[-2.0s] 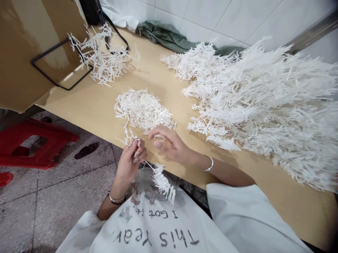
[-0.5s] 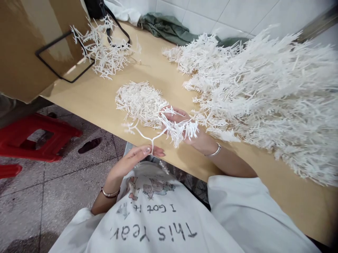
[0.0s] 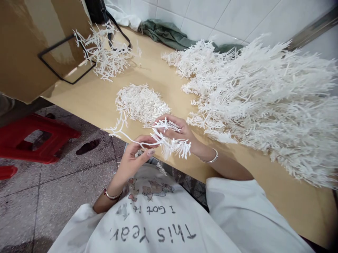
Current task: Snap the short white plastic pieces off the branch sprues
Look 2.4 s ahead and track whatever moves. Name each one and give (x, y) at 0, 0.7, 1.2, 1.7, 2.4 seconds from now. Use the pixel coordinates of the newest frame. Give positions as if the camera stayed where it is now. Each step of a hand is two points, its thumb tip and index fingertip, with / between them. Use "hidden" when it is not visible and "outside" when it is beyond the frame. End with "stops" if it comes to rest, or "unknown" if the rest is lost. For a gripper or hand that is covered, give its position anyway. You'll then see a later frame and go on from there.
white plastic branch sprue: (154, 141) (142, 151) (146, 150) (146, 153) hidden
left hand: (152, 151)/(153, 142) (144, 146)/(144, 151) (155, 150)/(153, 154) (156, 154)/(152, 164) unknown
right hand: (159, 130)/(156, 127) (150, 149)/(147, 144) (149, 145)/(156, 150) (149, 149)/(159, 155) (158, 137)/(168, 148)

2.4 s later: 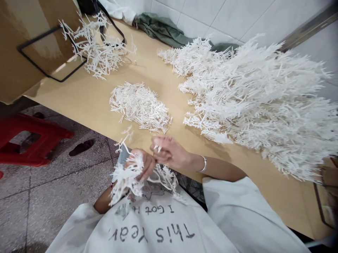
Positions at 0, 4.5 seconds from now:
right hand: (156, 142)/(166, 152) (161, 133)/(170, 143)

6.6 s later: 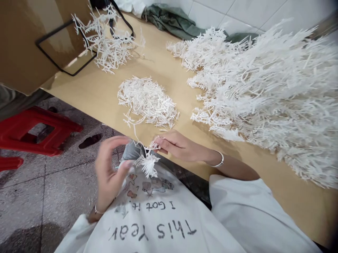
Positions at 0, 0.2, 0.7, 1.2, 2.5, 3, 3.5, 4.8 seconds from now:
white plastic branch sprue: (145, 153) (153, 154) (148, 154) (136, 159) (142, 165) (140, 169) (131, 164) (147, 176)
left hand: (136, 165)/(141, 159) (154, 150)/(151, 154) (153, 144)/(151, 155) (143, 148)/(138, 158) (156, 156)/(145, 172) (155, 157)/(141, 170) (144, 147)/(137, 158) (169, 169)/(163, 179)
right hand: (156, 140)/(163, 154) (155, 143)/(161, 154) (156, 144)/(168, 153) (168, 137)/(180, 148) (159, 154)/(165, 161) (162, 152)/(166, 159) (163, 152)/(170, 160) (158, 163)/(172, 161)

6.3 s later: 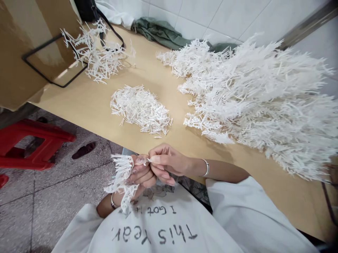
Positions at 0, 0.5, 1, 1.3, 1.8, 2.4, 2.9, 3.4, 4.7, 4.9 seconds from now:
white plastic branch sprue: (128, 176) (119, 169) (124, 168) (126, 159) (135, 156) (143, 160) (139, 177) (132, 177) (142, 161) (143, 159)
left hand: (140, 149)/(132, 170) (117, 144)/(118, 162) (124, 141)/(122, 155) (128, 143)/(124, 145) (134, 145)/(131, 152) (147, 153)/(142, 155) (149, 158)/(142, 171) (131, 153)/(129, 164) (141, 146)/(141, 157) (141, 147)/(142, 157)
right hand: (151, 159)/(163, 167) (151, 135)/(157, 140) (156, 120)/(161, 120) (146, 186)/(152, 165) (145, 180)/(148, 158) (148, 156)/(151, 149) (149, 158)/(163, 165) (159, 149)/(172, 157) (150, 154)/(155, 148) (146, 159)/(155, 162)

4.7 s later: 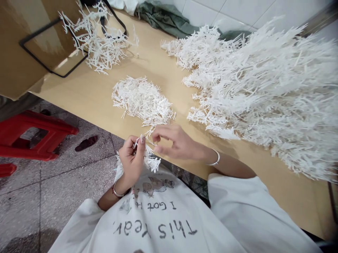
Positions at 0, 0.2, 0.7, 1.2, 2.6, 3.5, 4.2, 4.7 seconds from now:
white plastic branch sprue: (143, 153) (144, 152) (145, 160) hidden (148, 152) (136, 169) (140, 162) (147, 158)
left hand: (143, 138)/(142, 149) (142, 139)/(143, 150) (149, 150)/(145, 158) unknown
right hand: (151, 146)/(157, 142) (148, 152)/(157, 155) (151, 147)/(162, 155) (162, 151)/(175, 160) (151, 156)/(162, 158) (155, 165)/(166, 167) (161, 123)/(169, 129) (155, 152)/(161, 150)

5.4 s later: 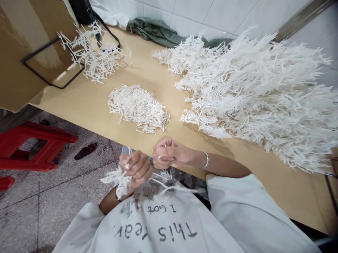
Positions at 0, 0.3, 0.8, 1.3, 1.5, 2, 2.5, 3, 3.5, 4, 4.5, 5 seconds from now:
white plastic branch sprue: (132, 177) (132, 168) (139, 157) (138, 152) (141, 152) (140, 151) (138, 151) (141, 152) (142, 154) (142, 158) (137, 162) (135, 165)
left hand: (128, 151)/(128, 167) (133, 142)/(129, 162) (135, 141)/(144, 142) (130, 143)/(140, 147) (138, 146)/(140, 151) (145, 148)/(142, 154) (141, 149)/(140, 147) (146, 154)/(146, 153) (143, 151)/(145, 151) (141, 153)/(145, 156) (142, 153)/(143, 158) (142, 157)/(141, 164)
right hand: (155, 153)/(171, 159) (154, 121)/(162, 130) (151, 138)/(159, 136) (147, 157)/(153, 158) (151, 149)/(159, 156) (145, 148)/(152, 152) (147, 144)/(148, 153) (145, 147)/(150, 152) (146, 148)/(152, 150) (147, 150)/(155, 157) (147, 150)/(157, 159) (148, 141)/(159, 147)

